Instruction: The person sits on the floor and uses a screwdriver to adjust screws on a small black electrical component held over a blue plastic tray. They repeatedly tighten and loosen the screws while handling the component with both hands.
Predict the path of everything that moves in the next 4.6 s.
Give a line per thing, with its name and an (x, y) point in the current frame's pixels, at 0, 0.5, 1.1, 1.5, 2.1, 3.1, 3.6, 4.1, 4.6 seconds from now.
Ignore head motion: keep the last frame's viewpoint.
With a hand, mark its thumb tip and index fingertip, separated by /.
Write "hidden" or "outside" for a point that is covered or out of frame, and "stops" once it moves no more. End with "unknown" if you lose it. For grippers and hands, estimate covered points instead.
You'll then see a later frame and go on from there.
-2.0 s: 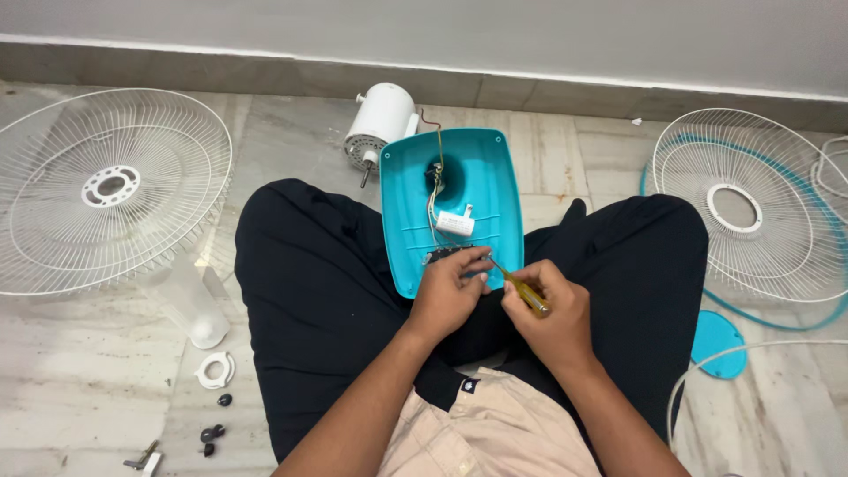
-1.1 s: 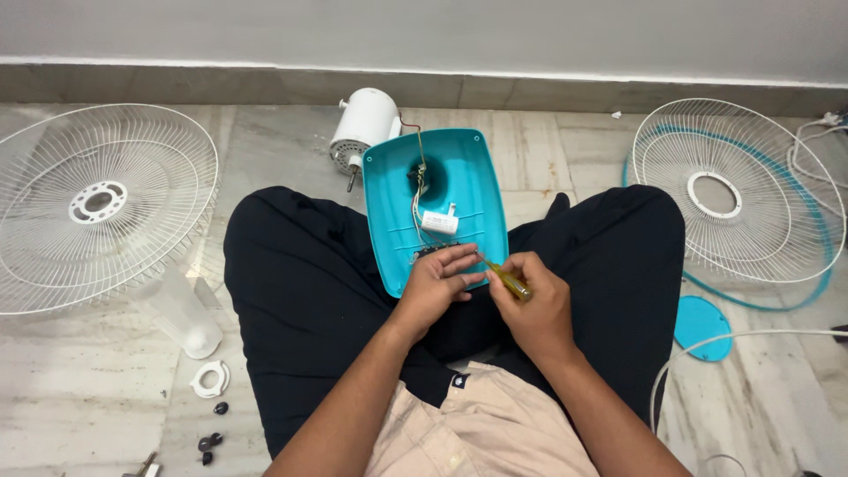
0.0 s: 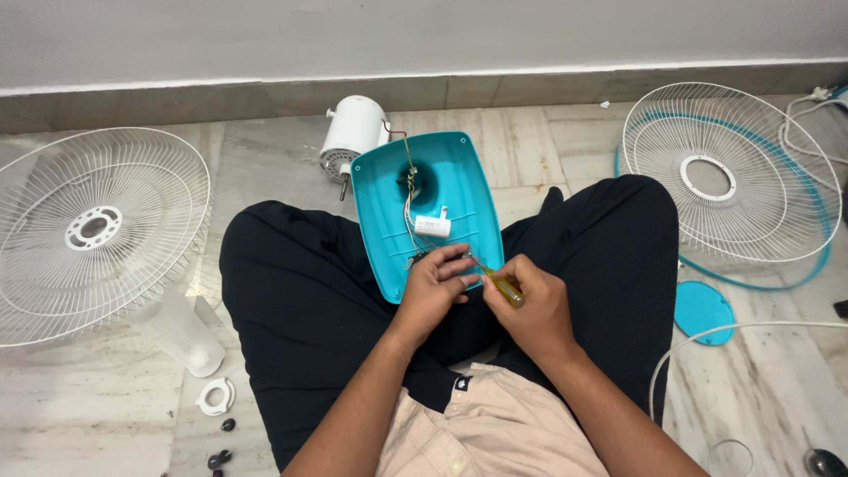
right hand: (483, 278)/(502, 279) (484, 279)/(501, 282) (482, 285)/(496, 284) (480, 289)/(489, 284) (492, 280)/(501, 281) (491, 295)/(496, 280) (493, 285)/(496, 280) (493, 286)/(494, 277) (490, 294)/(492, 277)

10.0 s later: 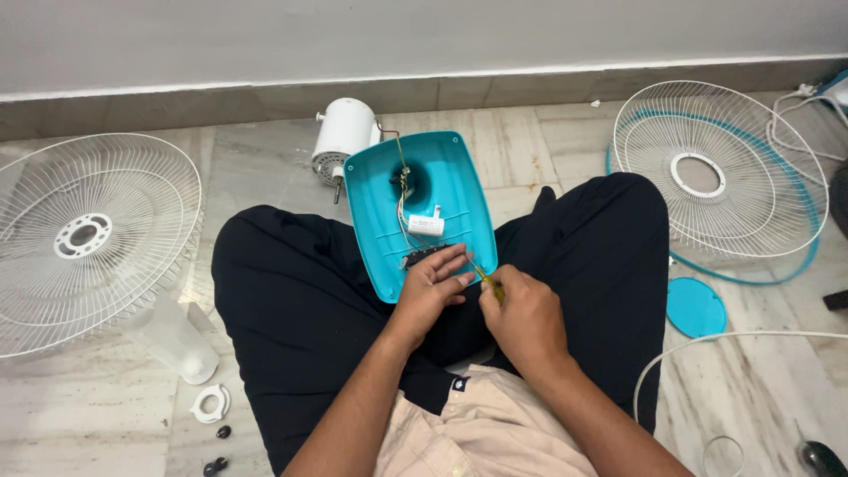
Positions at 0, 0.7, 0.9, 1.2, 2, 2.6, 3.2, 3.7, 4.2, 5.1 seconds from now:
yellow-handled screwdriver: (488, 280) (487, 279) (486, 278) (487, 277) (484, 275) (477, 264) stops
right hand: (486, 285)/(494, 283) (481, 282)/(486, 274) (484, 278)/(488, 274) (484, 287)/(492, 274) (481, 280)/(494, 267) (488, 276)/(483, 267) (477, 271)/(483, 270) (478, 270)/(485, 279) (479, 274)/(480, 268) (479, 267)/(484, 273)

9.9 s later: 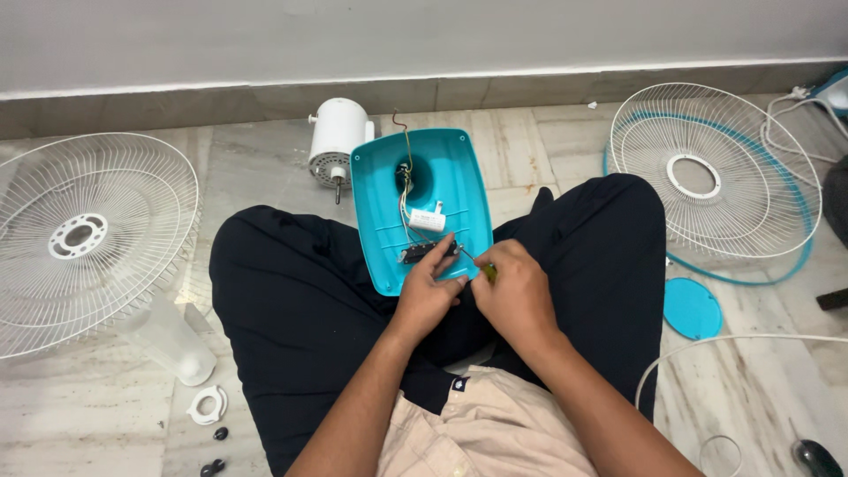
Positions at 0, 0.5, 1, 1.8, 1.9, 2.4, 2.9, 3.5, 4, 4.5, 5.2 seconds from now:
right hand: (482, 269)/(479, 259) (477, 269)/(481, 259) (485, 269)/(492, 265) (490, 266)/(496, 263) (491, 267)/(496, 263) (485, 277)/(485, 264) (480, 273)/(482, 263) (484, 271)/(493, 267) (484, 272)/(502, 264) (492, 256)/(513, 267) (479, 280)/(485, 265)

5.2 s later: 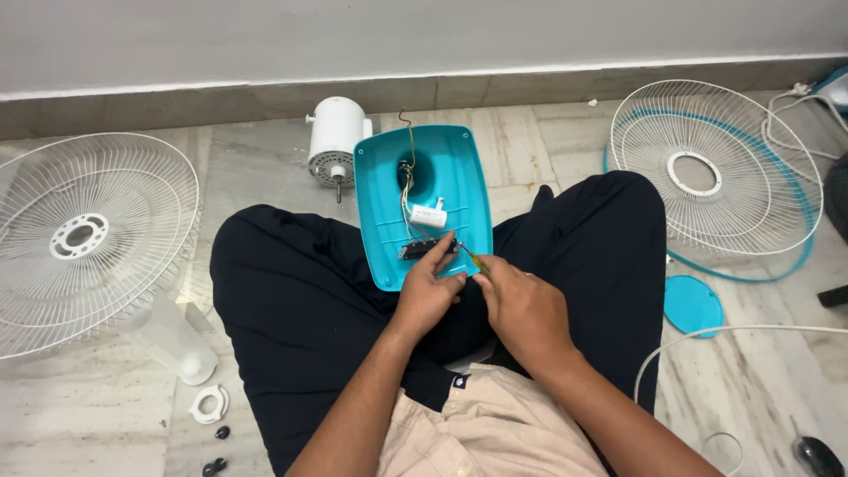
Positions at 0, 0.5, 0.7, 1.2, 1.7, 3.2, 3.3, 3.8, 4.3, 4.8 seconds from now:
left hand: (465, 276)/(450, 230) (465, 278)/(461, 245) (465, 275)/(457, 258) (462, 280)/(455, 251) (450, 277)/(456, 267) (404, 256)/(398, 245) stops
right hand: (476, 278)/(483, 263) (479, 272)/(490, 257) (489, 271)/(497, 261) (484, 270)/(492, 257) (485, 269)/(494, 256) (488, 273)/(489, 257) (489, 268)/(492, 255) (487, 269)/(495, 261) (489, 266)/(499, 251) (480, 266)/(503, 274)

